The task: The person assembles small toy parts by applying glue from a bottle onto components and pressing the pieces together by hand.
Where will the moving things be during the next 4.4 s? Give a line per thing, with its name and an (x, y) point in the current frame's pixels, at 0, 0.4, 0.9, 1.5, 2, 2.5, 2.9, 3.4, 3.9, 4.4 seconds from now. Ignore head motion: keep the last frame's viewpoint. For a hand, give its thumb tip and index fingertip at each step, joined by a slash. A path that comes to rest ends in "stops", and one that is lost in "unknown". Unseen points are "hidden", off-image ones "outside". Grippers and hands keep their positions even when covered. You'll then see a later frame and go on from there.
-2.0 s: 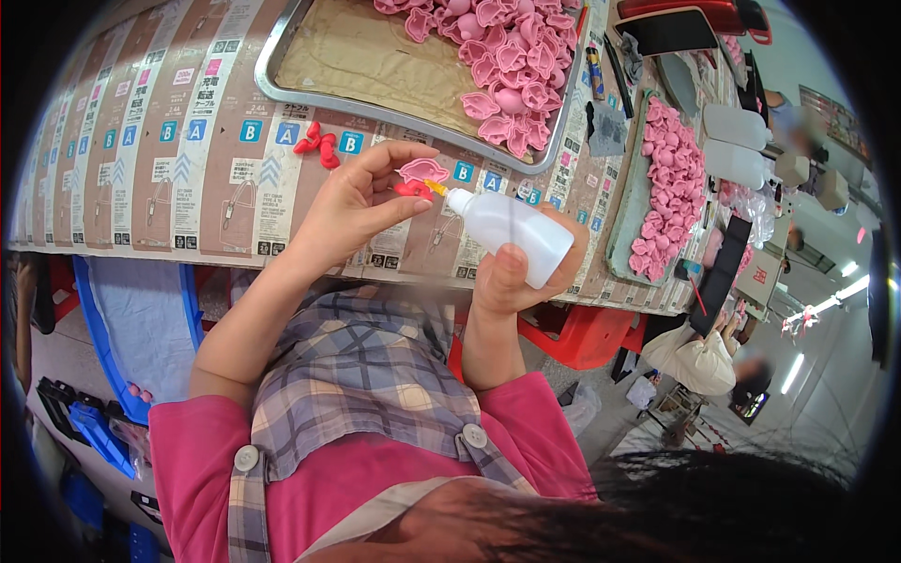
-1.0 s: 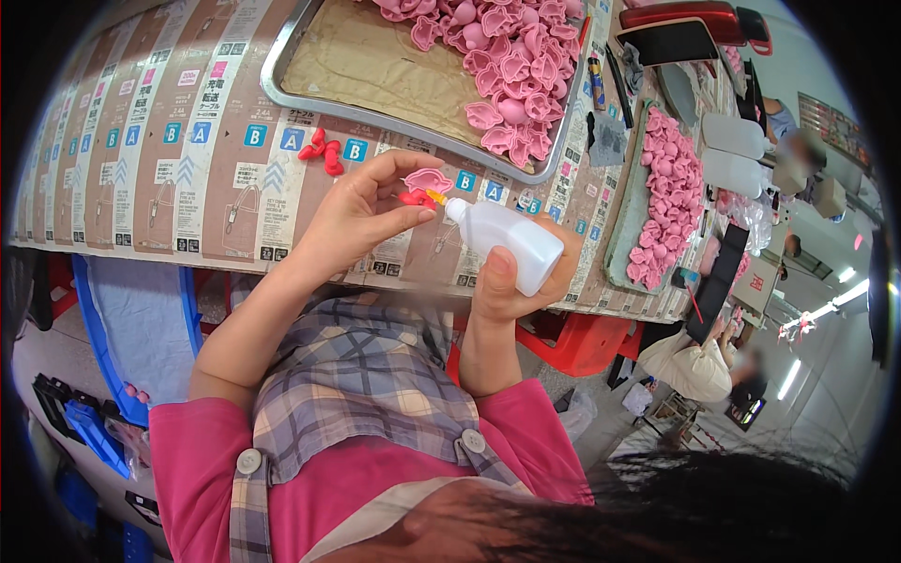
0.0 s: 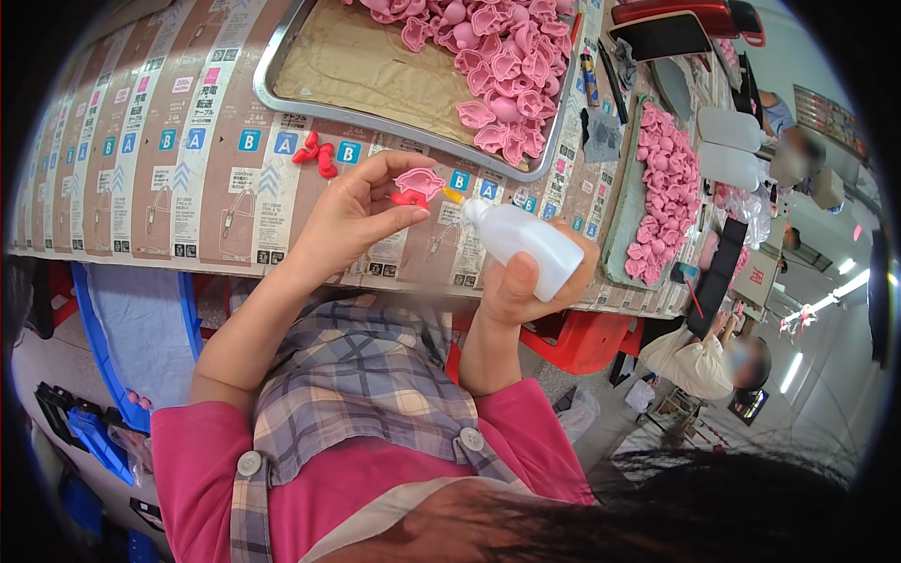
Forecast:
white glue bottle with yellow nozzle: (524, 243) (506, 231) (540, 250) (527, 244) (517, 252) (528, 242) (591, 214) (630, 197) (604, 172) (604, 172)
pink toy shell with red feet: (417, 186) (414, 188) (414, 185) (414, 186) (413, 186) (413, 185) (413, 186) (398, 178) (400, 169) (399, 156)
left hand: (424, 214)/(427, 163) (425, 213)/(428, 167) (423, 213)/(425, 166) (422, 211)/(422, 164) (421, 211)/(422, 164) (421, 211)/(421, 164) (420, 210)/(420, 163) (406, 201)/(408, 156) (401, 183)/(406, 144) (403, 169)/(403, 131)
right hand: (508, 260)/(550, 230) (493, 243)/(532, 218) (533, 264)/(558, 237) (510, 252)/(548, 228) (480, 254)/(533, 235) (499, 249)/(544, 226) unknown

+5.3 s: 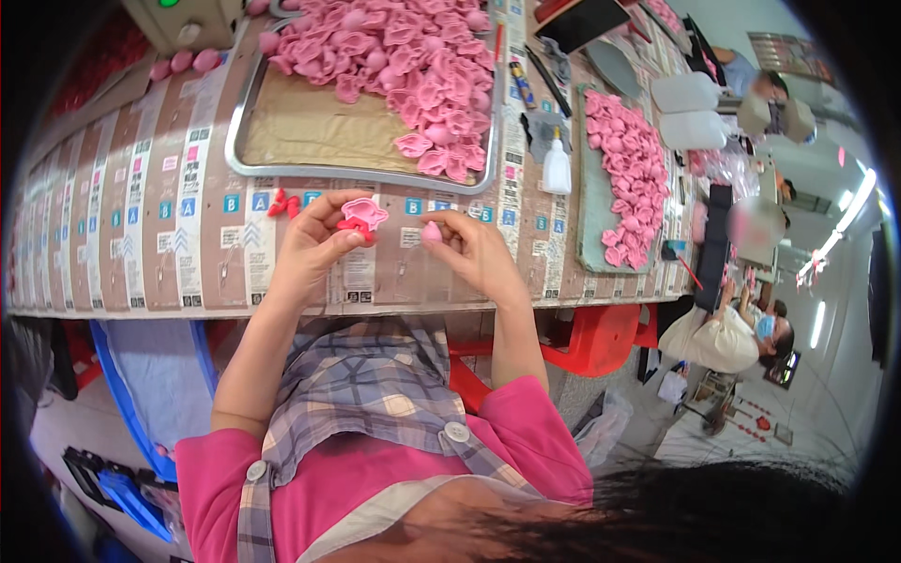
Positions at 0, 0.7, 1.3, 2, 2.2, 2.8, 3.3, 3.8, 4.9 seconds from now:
pink toy shell with red feet: (362, 218) (371, 227) (382, 244) (381, 239) (376, 237) (374, 225) (377, 225) (381, 232) (385, 225)
pink toy half shell: (432, 234) (442, 224) (393, 245) (384, 248) (381, 245) (371, 221) (387, 231) (391, 238) (395, 226)
left hand: (364, 230)/(366, 192) (371, 244)/(372, 202) (392, 270)/(392, 226) (377, 262)/(390, 223) (365, 253)/(381, 213) (351, 219)/(380, 174) (384, 235)/(384, 167) (394, 244)/(395, 179) (401, 241)/(392, 176)
right hand: (429, 243)/(429, 220) (437, 242)/(450, 214) (402, 263)/(401, 226) (380, 272)/(383, 221) (371, 269)/(379, 222) (362, 246)/(379, 207) (377, 251)/(383, 211) (382, 253)/(384, 227) (394, 246)/(398, 224)

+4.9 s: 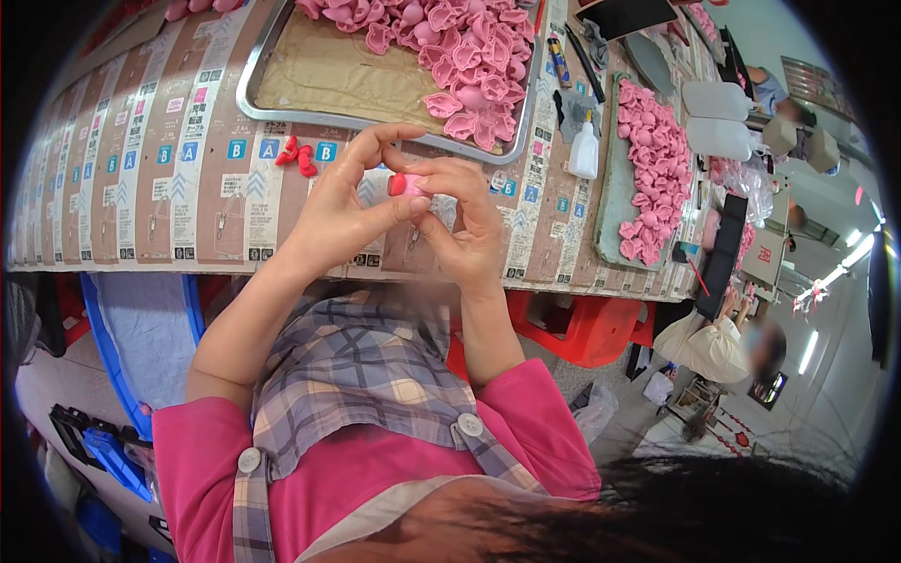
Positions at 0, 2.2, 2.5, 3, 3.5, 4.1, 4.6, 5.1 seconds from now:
left hand: (422, 205)/(419, 135) (398, 209)/(408, 182) (403, 206)/(411, 181) (402, 207)/(414, 181) (405, 213)/(415, 186) (403, 218)/(413, 191) (401, 216)/(411, 190) (398, 208)/(398, 175)
right hand: (411, 210)/(420, 185) (409, 199)/(403, 167) (412, 197)/(405, 168) (411, 197)/(409, 170) (412, 202)/(408, 174) (409, 209)/(407, 177) (409, 206)/(405, 177) (401, 207)/(407, 168)

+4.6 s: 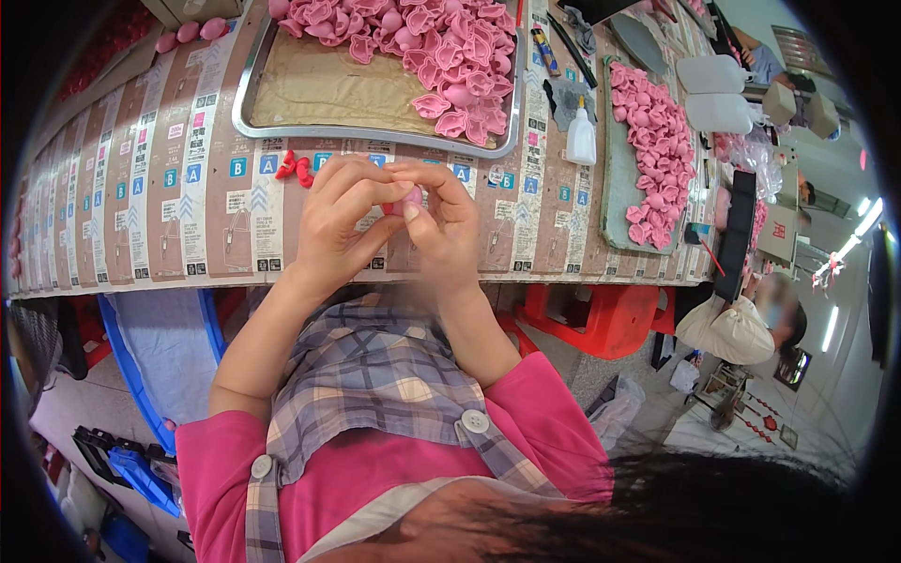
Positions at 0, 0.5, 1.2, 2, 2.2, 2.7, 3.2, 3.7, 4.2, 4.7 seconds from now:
white glue bottle with yellow nozzle: (580, 138) (580, 138) (580, 138) (580, 138) (580, 138) (577, 135) (570, 99) (545, 94) (574, 229) (578, 281)
pink toy shell with red feet: (401, 203) (390, 196) (389, 177) (250, 24) (254, 16) (262, 12) (270, 7) stops
pink toy half shell: (411, 197) (399, 193) (381, 172) (250, 24) (254, 16) (262, 12) (270, 7) stops
crumpled grey rag: (579, 30) (579, 30) (579, 30) (579, 30) (579, 30) (579, 30) (579, 30) (585, 20) (623, 199) (617, 259)
left hand: (400, 216)/(405, 189) (395, 208)/(391, 176) (358, 172)/(399, 162) (253, 27)/(248, 12) (253, 21)/(250, 9) (315, 7)/outside (594, 103)/(581, 87) (573, 103)/(561, 89) (593, 247)/(588, 221) (584, 301)/(586, 278)
right hand: (406, 205)/(399, 177) (397, 207)/(400, 168) (377, 191)/(394, 155) (433, 173)/(441, 141) (458, 163)/(466, 138) (564, 135)/(588, 142) (582, 107)/(575, 104) (584, 42)/(594, 36) (652, 210)/(640, 187) (644, 268)/(644, 263)

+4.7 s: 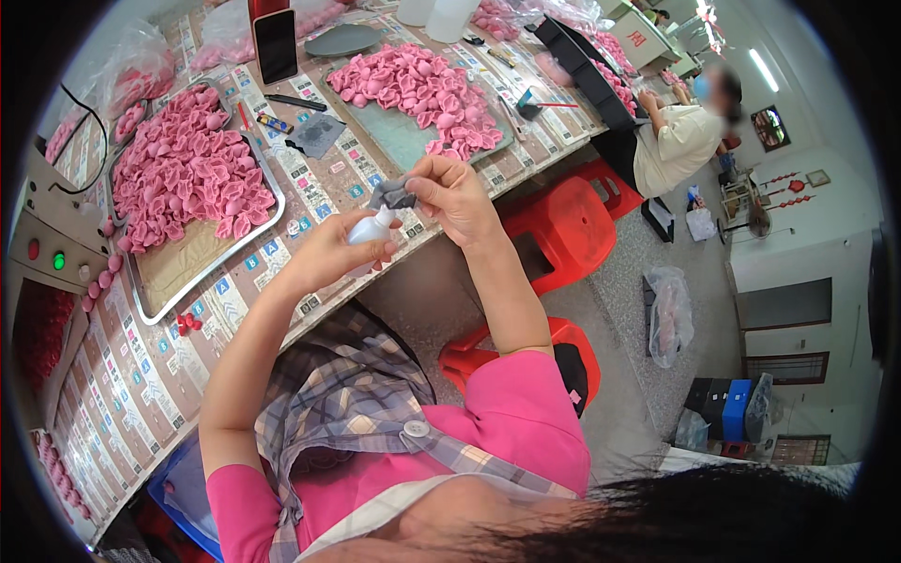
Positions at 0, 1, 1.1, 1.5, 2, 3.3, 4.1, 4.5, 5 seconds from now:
white glue bottle with yellow nozzle: (367, 239) (266, 241) (245, 251) (213, 252) (308, 208) (306, 186) stops
crumpled grey rag: (393, 194) (316, 101) (314, 87) hidden hidden hidden hidden hidden hidden
pink toy half shell: hidden hidden hidden hidden hidden hidden (199, 286) (223, 291) (228, 292)
red toy feet piece: hidden hidden hidden hidden hidden (220, 315) (228, 274) (236, 283) (238, 280)
left hand: (396, 247)/(398, 230) (299, 248)/(301, 226) (276, 258)/(274, 230) (242, 254)/(230, 221) (192, 310)/(186, 295) (145, 243)/(144, 230) (195, 284)/(196, 278) (227, 295)/(219, 285) (231, 301)/(222, 285)
right hand: (416, 176)/(414, 173) (332, 97)/(332, 95) (316, 87)/(320, 80) (293, 169)/(288, 146) (313, 226)/(315, 200) (224, 319)/(214, 310) (232, 276)/(234, 263) (241, 292)/(233, 268) (241, 290)/(232, 271)

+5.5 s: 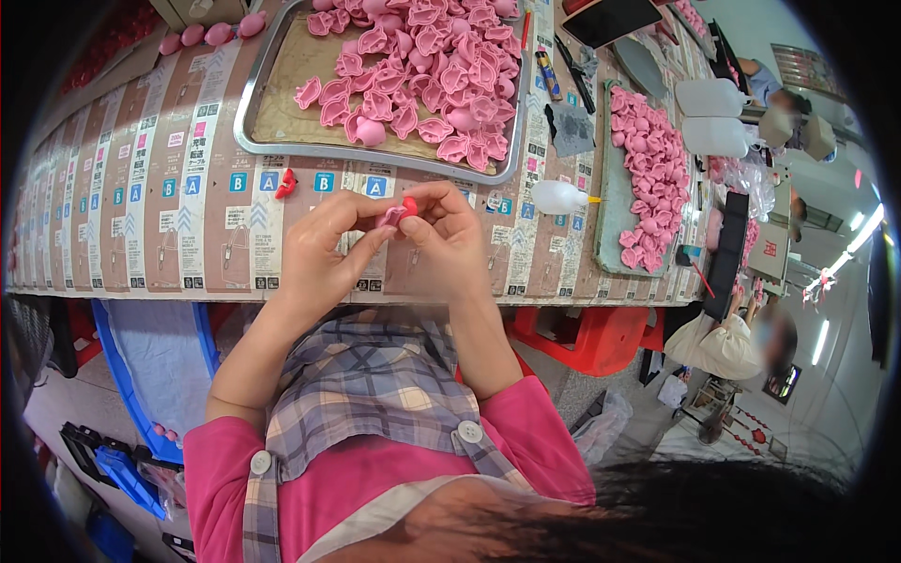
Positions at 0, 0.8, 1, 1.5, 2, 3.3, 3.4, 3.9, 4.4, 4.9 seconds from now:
white glue bottle with yellow nozzle: (559, 198) (559, 198) (559, 198) (559, 198) (577, 206) (440, 255) (436, 253) (438, 256) (453, 260) (447, 241)
pink toy half shell: (394, 217) (378, 215) (379, 214) (372, 200) (384, 198) (384, 209) stops
red toy feet piece: (410, 208) (397, 217) (397, 215) (370, 220) (381, 216) (375, 228) stops
left hand: (386, 227)/(389, 202) (374, 218)/(380, 201) (374, 216)/(379, 201) (379, 223)/(378, 182) (387, 222)/(386, 174) (394, 238)/(387, 191) stops
right hand: (402, 222)/(408, 191) (409, 232)/(397, 212) (399, 231)/(393, 213) (438, 229)/(456, 208) (556, 201)/(575, 183) (408, 291)/(476, 237) (407, 283)/(469, 234) (406, 280)/(465, 236) (418, 284)/(475, 239) (421, 258)/(481, 217)

